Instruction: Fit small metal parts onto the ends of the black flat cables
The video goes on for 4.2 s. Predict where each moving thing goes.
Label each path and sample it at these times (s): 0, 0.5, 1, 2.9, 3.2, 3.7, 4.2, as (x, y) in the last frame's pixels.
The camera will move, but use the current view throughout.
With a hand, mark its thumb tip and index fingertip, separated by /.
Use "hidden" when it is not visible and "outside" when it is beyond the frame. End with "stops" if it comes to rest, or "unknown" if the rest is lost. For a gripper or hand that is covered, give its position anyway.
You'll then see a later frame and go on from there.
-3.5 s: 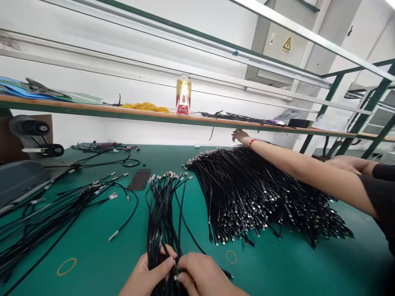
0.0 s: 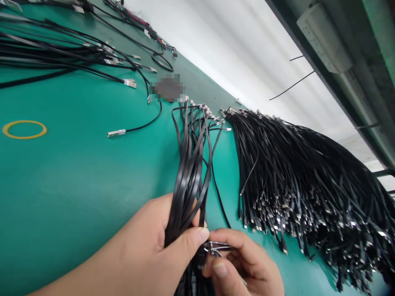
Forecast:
small bundle of black flat cables: (188, 187) (189, 186) (190, 185) hidden (200, 172) (212, 184) (188, 183)

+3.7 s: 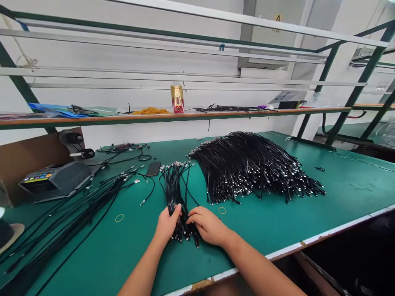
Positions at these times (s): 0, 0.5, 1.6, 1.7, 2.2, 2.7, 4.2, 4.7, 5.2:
left hand: (182, 206)/(180, 214) (169, 206)/(170, 209) (178, 214)/(179, 211) (180, 214)/(181, 210) (173, 208)/(172, 208) (177, 198)/(179, 203) (183, 206)/(184, 208) (183, 204)/(184, 207) (188, 208)/(186, 205)
right hand: (197, 224)/(186, 226) (201, 219)/(189, 216) (194, 214)/(193, 215) (190, 217)/(188, 216) (188, 201)/(183, 203) (179, 216)/(183, 220) (180, 212)/(187, 219) (200, 192)/(195, 204) (193, 194)/(192, 197)

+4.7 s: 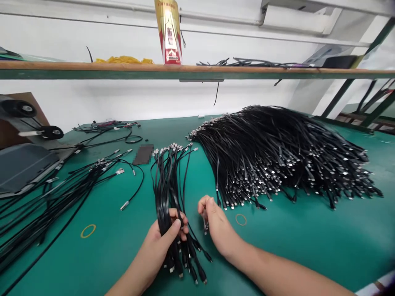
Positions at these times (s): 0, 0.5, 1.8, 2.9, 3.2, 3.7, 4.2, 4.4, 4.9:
small metal nail clipper: (205, 222) (198, 211) (192, 218) (191, 223) (192, 223) (191, 222) (195, 215) (192, 222) (188, 222)
left hand: (183, 218)/(184, 219) (190, 223)/(187, 213) (190, 226)/(182, 226) (191, 228)/(182, 228) (191, 228)/(182, 229) (192, 228)/(182, 228) (177, 217)/(182, 220) (174, 222)/(182, 219) (176, 211)/(180, 232)
right hand: (210, 198)/(200, 214) (198, 199)/(196, 201) (190, 222)/(187, 226) (190, 224)/(189, 229) (191, 224)/(190, 230) (191, 223)/(189, 229) (196, 215)/(189, 221) (192, 223)/(186, 232) (189, 220)/(181, 227)

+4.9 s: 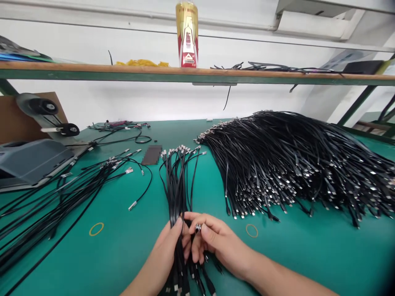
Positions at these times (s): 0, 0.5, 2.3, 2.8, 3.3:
small metal nail clipper: (199, 229) (215, 202) (203, 218) (205, 214) (210, 206)
left hand: (186, 215)/(188, 237) (184, 219)/(180, 241) (201, 237)/(193, 239) (197, 229)/(195, 236) (197, 234)/(195, 235)
right hand: (201, 227)/(191, 233) (217, 200)/(210, 202) (208, 216)/(198, 218) (208, 210)/(198, 214) (212, 204)/(204, 205)

